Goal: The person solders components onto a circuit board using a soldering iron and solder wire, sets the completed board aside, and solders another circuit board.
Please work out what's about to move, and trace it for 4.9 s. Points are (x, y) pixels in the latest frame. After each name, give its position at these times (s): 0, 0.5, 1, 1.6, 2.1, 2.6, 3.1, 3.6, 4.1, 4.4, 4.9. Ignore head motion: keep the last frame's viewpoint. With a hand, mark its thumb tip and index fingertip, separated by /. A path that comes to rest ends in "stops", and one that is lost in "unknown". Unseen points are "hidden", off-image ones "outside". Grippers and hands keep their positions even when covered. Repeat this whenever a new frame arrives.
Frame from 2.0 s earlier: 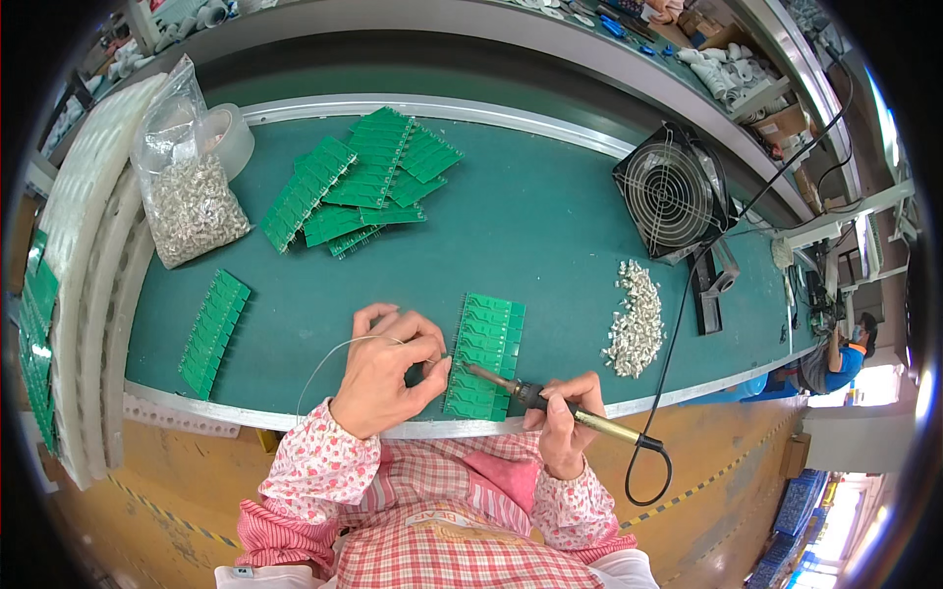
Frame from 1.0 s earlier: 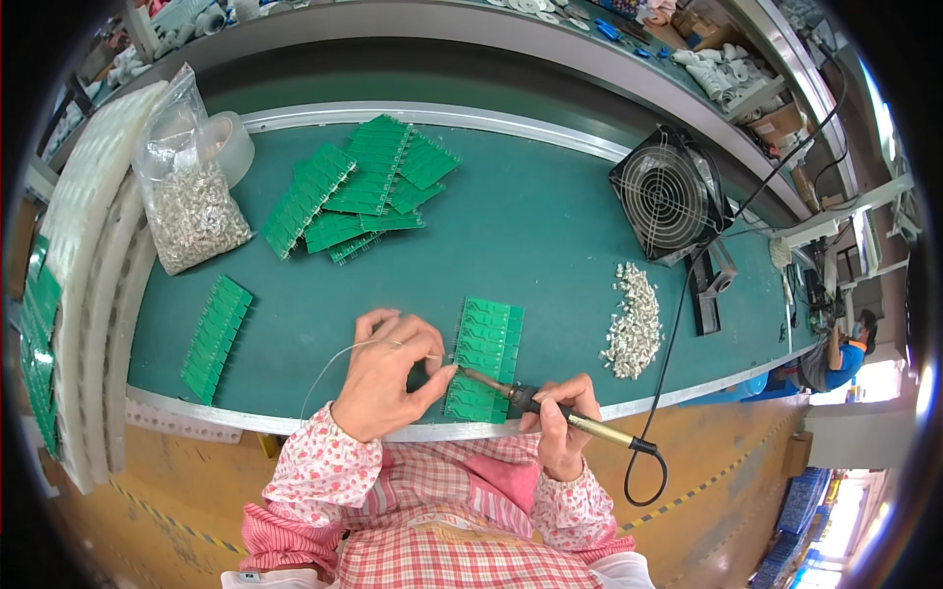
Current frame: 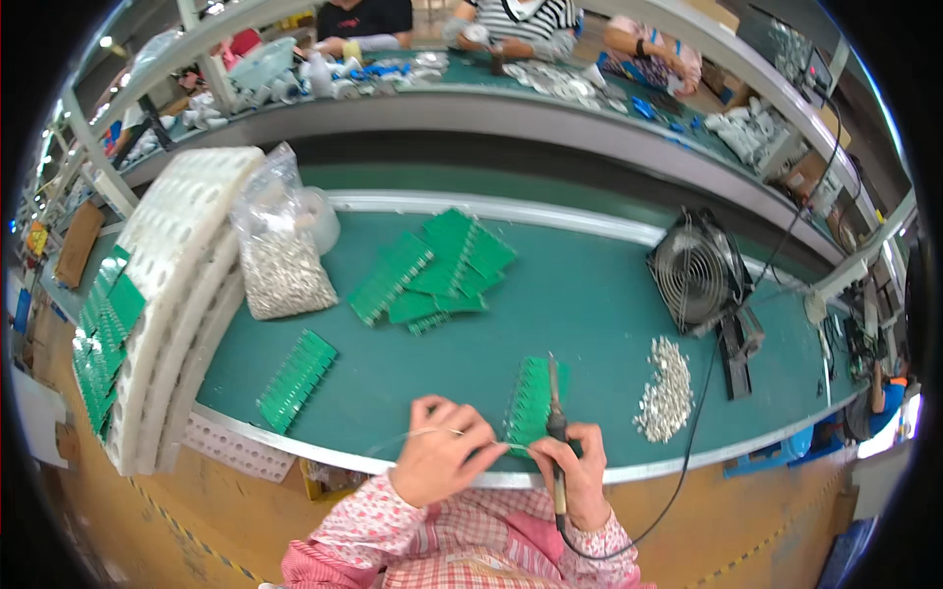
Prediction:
soldering iron: (557, 442) (606, 447) (589, 459) stops
thin solder wire: (439, 430) (414, 397) (415, 399) (415, 401) (415, 402) stops
left hand: (500, 448)/(483, 445) (480, 411)/(462, 424) (478, 428)/(454, 439) (478, 431)/(456, 442) (480, 432)/(458, 443) (481, 431)/(461, 442) stops
right hand: (531, 455)/(536, 446) (591, 442)/(599, 435) (586, 454)/(592, 453) (582, 451)/(588, 452) (581, 451)/(587, 452) (582, 452)/(585, 452) (577, 454)/(584, 455) (583, 457)/(589, 456) (576, 454)/(582, 453) stops

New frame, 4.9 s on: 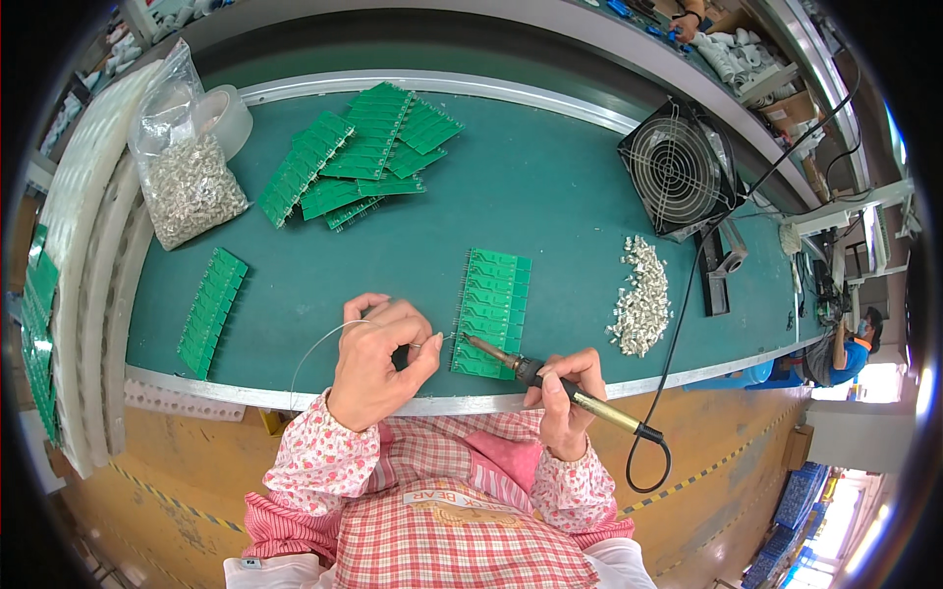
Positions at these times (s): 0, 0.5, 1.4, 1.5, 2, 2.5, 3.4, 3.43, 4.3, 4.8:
soldering iron: (553, 383) (563, 390) (554, 394) (554, 394) (555, 393) (559, 393) (556, 388) (556, 388) (575, 393) (554, 392)
thin solder wire: (354, 322) (350, 330) (354, 334) (354, 335) (355, 333) (355, 333) (360, 333) (360, 333) (355, 342) (362, 338)
right hand: (547, 372)/(551, 369) (564, 380)/(565, 379) (547, 384)/(552, 382) (547, 384)/(552, 382) (547, 384)/(552, 381) (553, 382)/(558, 382) (549, 377)/(554, 377) (549, 378)/(554, 378) (578, 381)/(575, 381) (546, 384)/(553, 382)

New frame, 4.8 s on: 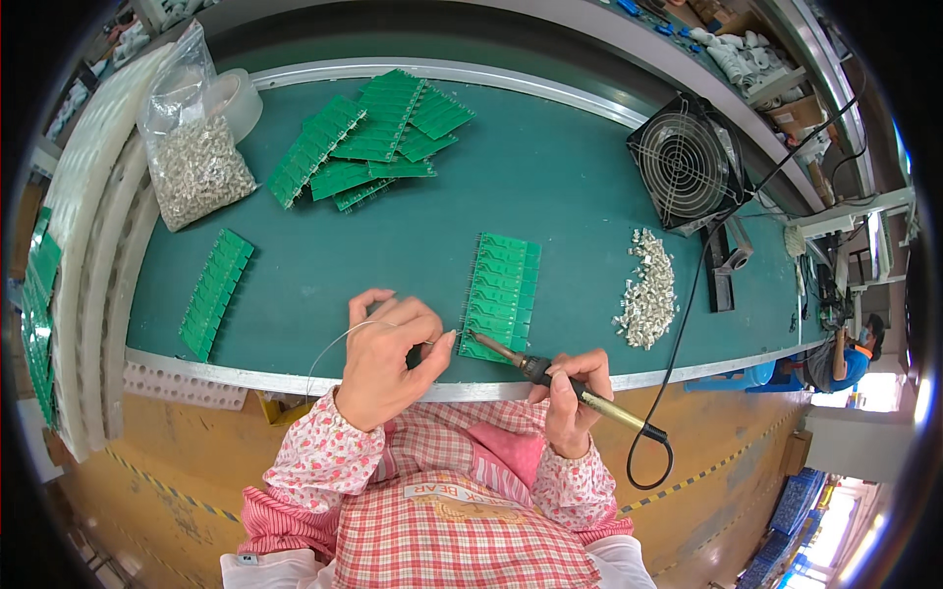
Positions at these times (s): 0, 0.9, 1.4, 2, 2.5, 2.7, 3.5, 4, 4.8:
soldering iron: (560, 381) (571, 387) (564, 389) (564, 388) (562, 389) (563, 388) (564, 385) (563, 385) (581, 389)
left hand: (443, 339)/(427, 352) (438, 349)/(416, 365) (442, 356)/(418, 369) (443, 357)/(419, 368) (443, 356)/(419, 368) (442, 357)/(418, 369) (444, 353)/(422, 365) (447, 354)/(427, 364) (441, 337)/(421, 348)
right hand: (552, 373)/(559, 371) (569, 376)/(569, 375) (561, 377)/(561, 378) (562, 379)/(561, 379) (560, 378)/(562, 379) (561, 378)/(561, 378) (557, 374)/(560, 373) (558, 375)/(561, 375) (580, 377)/(579, 377)

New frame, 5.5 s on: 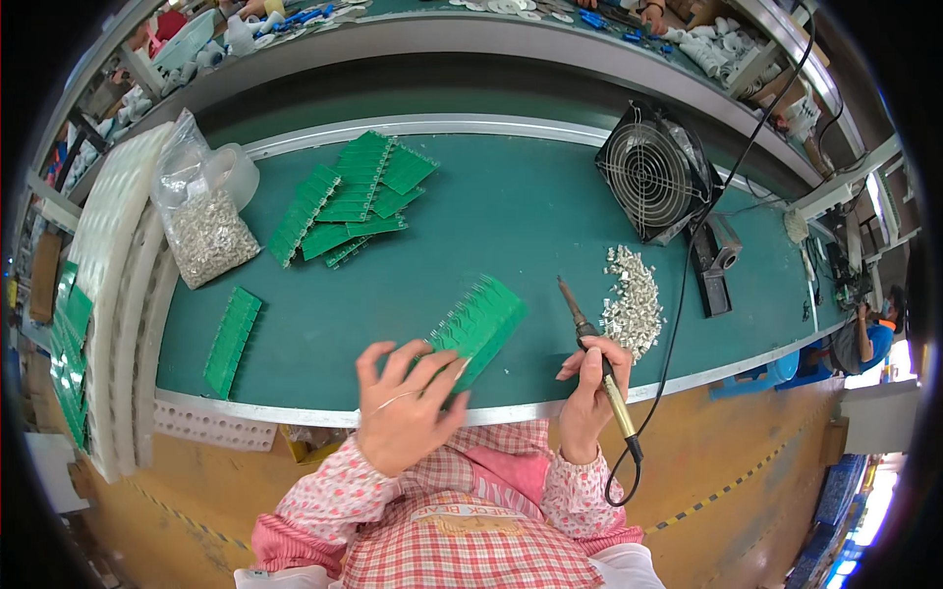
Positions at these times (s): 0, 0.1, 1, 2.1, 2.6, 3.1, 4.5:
soldering iron: (601, 362) (595, 363) (605, 361) (590, 356) (582, 347) (513, 377) (571, 339)
thin solder wire: (398, 398) (371, 398) (359, 395) (238, 258) (357, 311) (387, 353) (382, 278)
green circuit board panel: (471, 333) (468, 346) (454, 330) (222, 320) stops
green circuit board panel: (302, 215) (302, 215) (302, 215) (304, 205) (446, 334) (453, 342) (478, 352)
left hand: (455, 394)/(460, 366) (424, 396)/(431, 371) (409, 363)/(421, 343) (319, 230)/(286, 202) (421, 346)/(464, 305) (448, 361)/(429, 313) (434, 299)/(418, 304)
right hand: (591, 352)/(588, 340) (583, 355)/(580, 343) (602, 348)/(591, 337) (580, 341)/(573, 333) (560, 333)/(563, 323) (489, 388)/(497, 357) (565, 326)/(571, 326)

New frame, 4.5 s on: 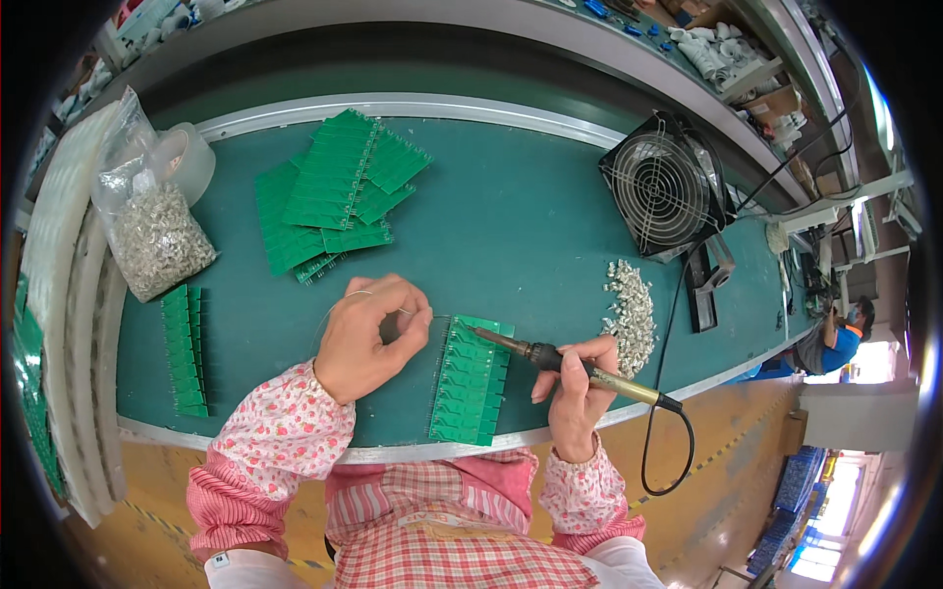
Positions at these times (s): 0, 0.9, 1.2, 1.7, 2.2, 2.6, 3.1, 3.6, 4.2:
soldering iron: (572, 367) (551, 372) (550, 374) (551, 372) (553, 370) (550, 369) (549, 369) (554, 368) (552, 381)
left hand: (421, 318)/(404, 326) (428, 328)/(406, 333) (428, 328)/(406, 333) (430, 326)/(408, 333) (431, 321)/(413, 326) (434, 324)/(417, 329) (438, 317)/(422, 320) (437, 316)/(423, 319) (434, 332)/(418, 338)
right hand: (567, 354)/(571, 352) (540, 364)/(551, 360) (538, 366)/(549, 362) (541, 366)/(550, 360) (546, 365)/(554, 357) (541, 363)/(548, 355) (541, 363)/(546, 355) (543, 362)/(549, 354) (551, 372)/(553, 365)

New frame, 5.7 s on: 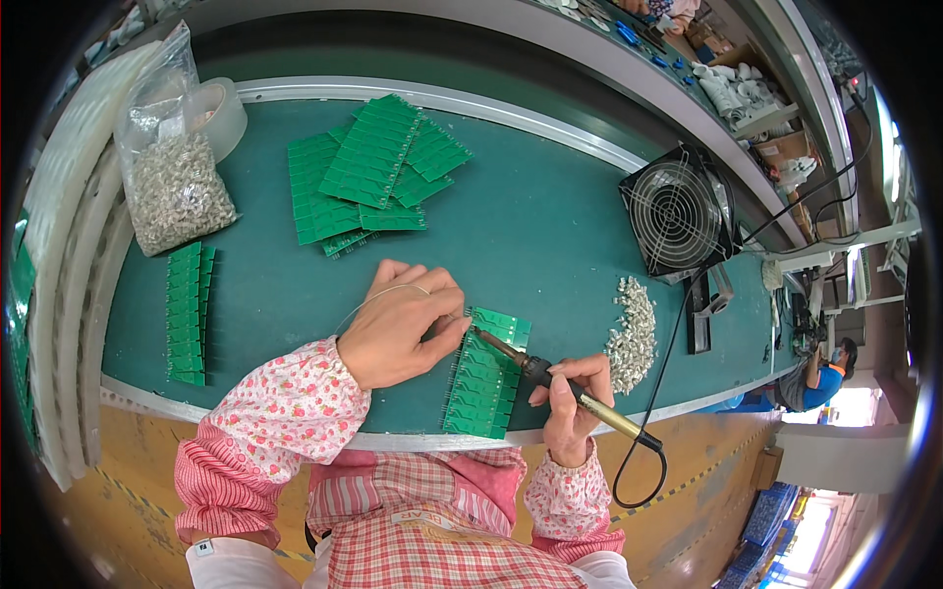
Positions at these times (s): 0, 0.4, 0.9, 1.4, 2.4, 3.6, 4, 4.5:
soldering iron: (560, 384) (559, 381) (559, 382) (559, 382) (517, 400) (555, 393) stops
thin solder wire: (386, 289) (386, 285) (387, 289) (387, 287) (355, 416) (340, 341) stops
left hand: (457, 327)/(443, 328) (463, 322)/(445, 324) (464, 326)/(444, 329) (463, 325)/(445, 324) (431, 414)/(410, 422) (427, 360)/(402, 382) stops
right hand: (553, 377)/(558, 372) (556, 373)/(559, 367) (557, 374)/(558, 366) (552, 375)/(556, 369) (502, 418)/(496, 409) (555, 387)/(554, 379) (549, 392)/(549, 386) (549, 393)/(550, 384)

